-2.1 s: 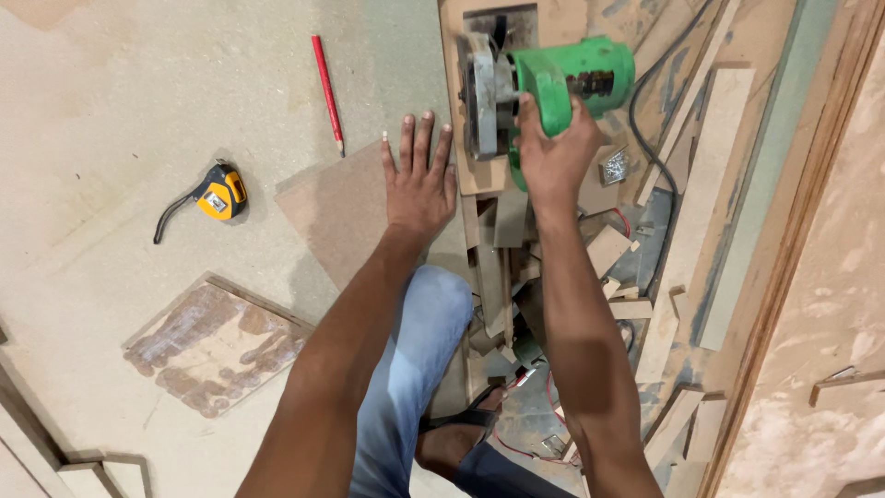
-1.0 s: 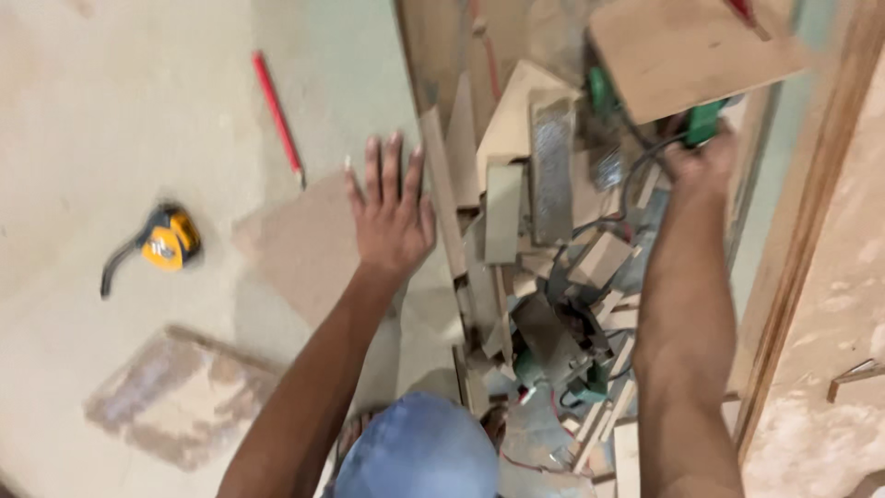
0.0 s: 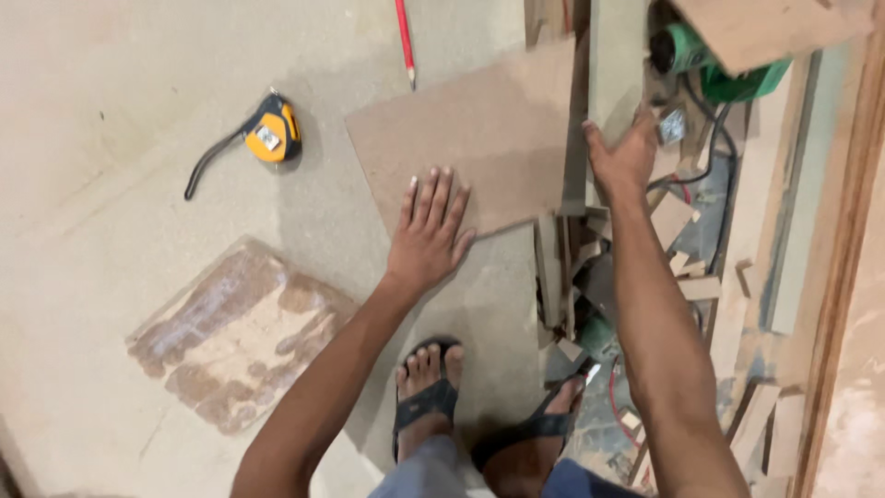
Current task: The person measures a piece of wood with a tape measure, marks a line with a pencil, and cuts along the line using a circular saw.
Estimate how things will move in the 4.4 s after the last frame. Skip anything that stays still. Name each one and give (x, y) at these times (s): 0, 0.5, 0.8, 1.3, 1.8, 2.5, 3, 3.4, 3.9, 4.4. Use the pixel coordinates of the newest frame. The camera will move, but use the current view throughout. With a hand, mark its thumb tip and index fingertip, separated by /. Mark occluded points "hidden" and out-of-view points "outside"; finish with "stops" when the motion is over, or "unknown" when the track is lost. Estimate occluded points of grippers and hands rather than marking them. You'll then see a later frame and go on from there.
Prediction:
brown fibreboard panel: (467, 145) (434, 168) (422, 153) (464, 136) (455, 114) (460, 173) stops
red pencil: (405, 39) (405, 39) outside (545, 123) (523, 153) (495, 230) (609, 212) (634, 206) (651, 204) (661, 200)
yellow and black tape measure: (272, 131) (272, 131) (272, 131) (272, 131) (288, 147) (422, 248) (374, 209) (370, 220) (386, 219) (419, 216)
left hand: (471, 234)/(462, 185) (400, 209)/(400, 193) (438, 203)/(427, 169) (437, 143)/(444, 110) (315, 157)/(261, 125) (436, 257)/(416, 224) (381, 219)/(372, 201) (378, 224)/(361, 208) (415, 224)/(402, 213) (447, 219)/(438, 212)
right hand: (585, 133)/(642, 105) outside (404, 28)/(394, 10) (544, 146)/(546, 129) (500, 172)/(530, 146) (474, 243)/(479, 226) (595, 210)/(591, 204) (616, 201)/(616, 193) (632, 200)/(632, 190) (641, 197)/(643, 185)

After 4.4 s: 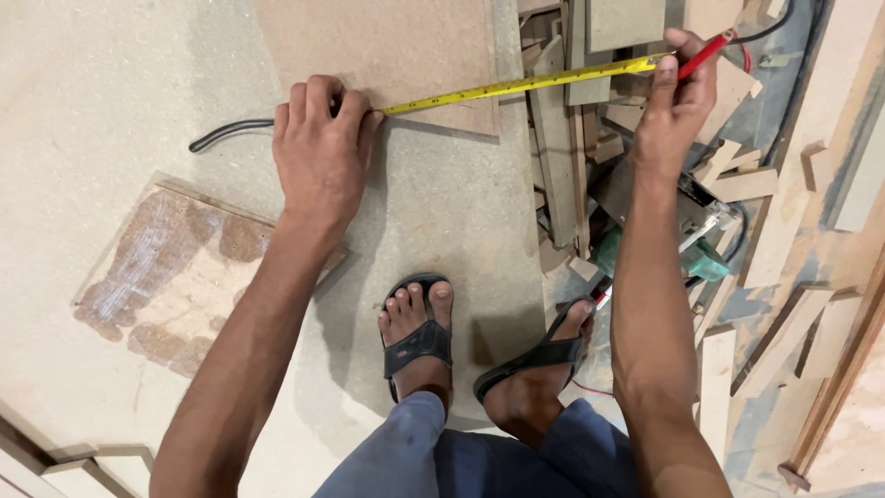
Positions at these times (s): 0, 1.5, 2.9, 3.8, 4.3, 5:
red pencil: (698, 59) (713, 54) (535, 75) (533, 85) (532, 91) (526, 91)
yellow and black tape measure: (339, 113) (275, 115) (277, 104) (277, 115) stops
left hand: (378, 114)/(363, 105) (315, 118)/(300, 109) (310, 105)/(285, 96) (320, 117)/(295, 109) stops
right hand: (667, 58)/(674, 38) (684, 47)/(693, 25) (535, 80)/(515, 65) (520, 84)/(503, 66) (506, 87)/(504, 68) (512, 90)/(501, 74)

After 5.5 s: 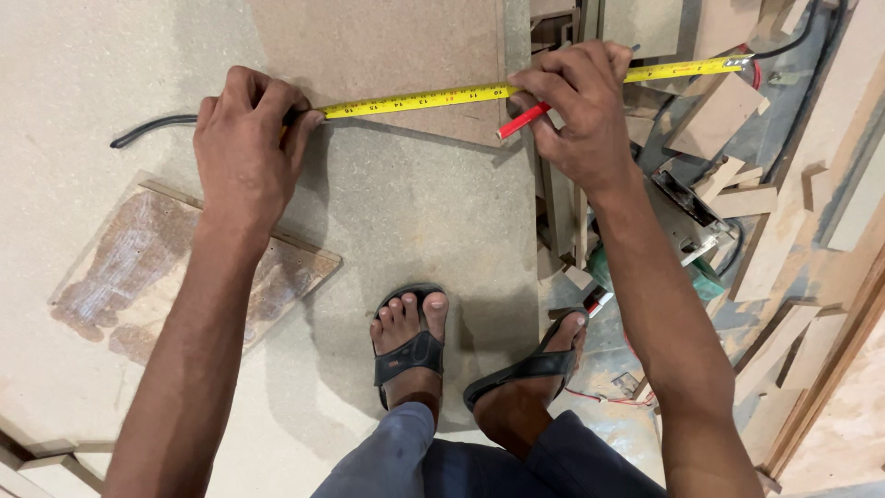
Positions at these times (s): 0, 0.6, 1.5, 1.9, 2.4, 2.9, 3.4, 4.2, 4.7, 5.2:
red pencil: (536, 112) (537, 111) (538, 112) (538, 112) (538, 112) (535, 112) (531, 109) (536, 107) (573, 124) (579, 129)
right hand: (518, 98)/(517, 83) (517, 96)/(515, 86) (518, 97)/(516, 88) (517, 97)/(515, 85) (516, 98)/(515, 86) (517, 101)/(513, 86) (514, 104)/(509, 87) (513, 102)/(518, 78) (553, 76)/(546, 51) (532, 99)/(524, 92)

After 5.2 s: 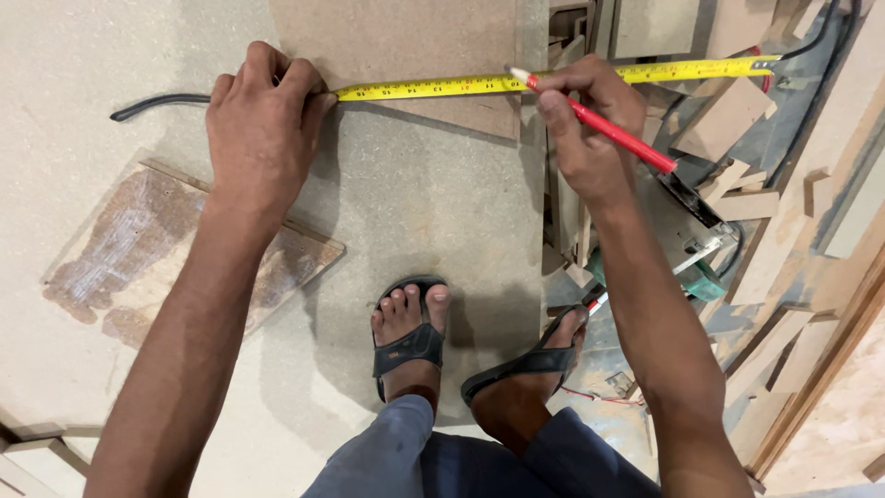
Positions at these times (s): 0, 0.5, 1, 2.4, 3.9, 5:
red pencil: (597, 122) (583, 121) (578, 120) (573, 117) (572, 109) (571, 105)
right hand: (551, 89)/(542, 82) (522, 111)/(520, 103) (521, 104)/(517, 94) (517, 102)/(512, 92) stops

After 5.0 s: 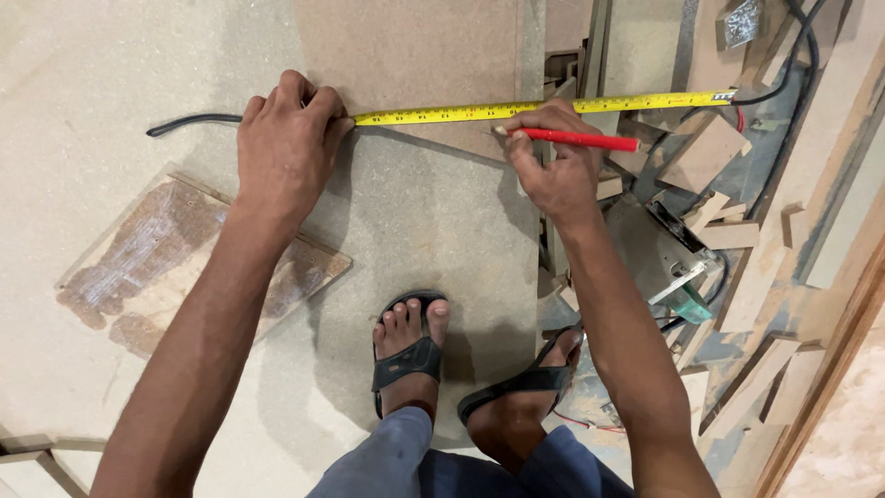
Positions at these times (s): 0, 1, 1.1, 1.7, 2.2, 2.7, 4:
brown fibreboard panel: (409, 62) (413, 78) (411, 95) (437, 195) (436, 181) stops
red pencil: (568, 137) (526, 84) (527, 131) (542, 258) (591, 121) (579, 119) (573, 116)
yellow and black tape measure: (307, 125) (273, 119) (268, 136) (297, 171) (336, 67) (324, 62) (298, 81)
left hand: (349, 122)/(335, 112) (306, 61)/(291, 74) (306, 88)/(298, 95) (338, 178)/(329, 179) (373, 75)/(360, 65) (369, 81)/(349, 39) (484, 84)/(479, 71)
right hand: (517, 132)/(511, 125) (515, 45)/(521, 27) (512, 96)/(519, 80) (507, 252)/(522, 231) (555, 105)/(571, 85) (553, 95)/(559, 83) (543, 101)/(555, 86)

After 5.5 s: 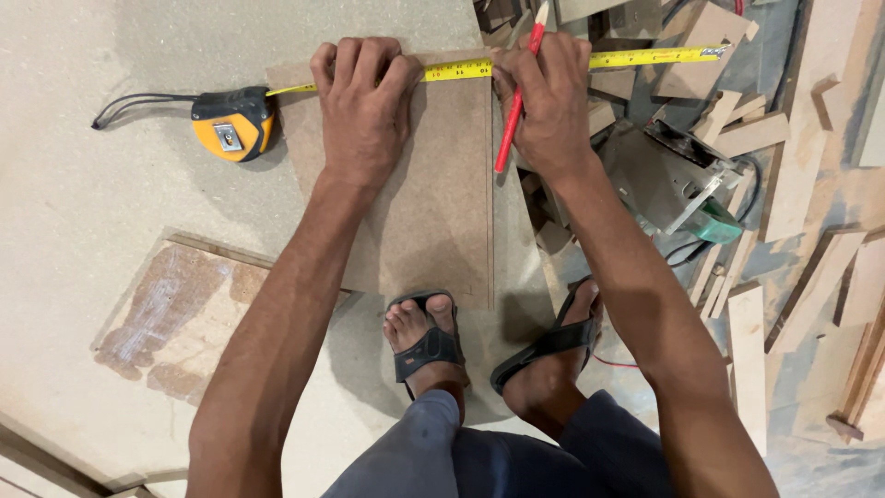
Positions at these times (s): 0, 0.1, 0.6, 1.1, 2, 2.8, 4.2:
red pencil: (520, 90) (520, 90) (520, 88) (520, 88) (517, 90) (538, 109) (545, 116)
right hand: (492, 71)/(498, 56) (491, 71)/(498, 54) (490, 69)/(496, 52) (492, 69)/(498, 52) (489, 70)/(494, 54) (514, 81)/(500, 40) (489, 93)/(492, 85)

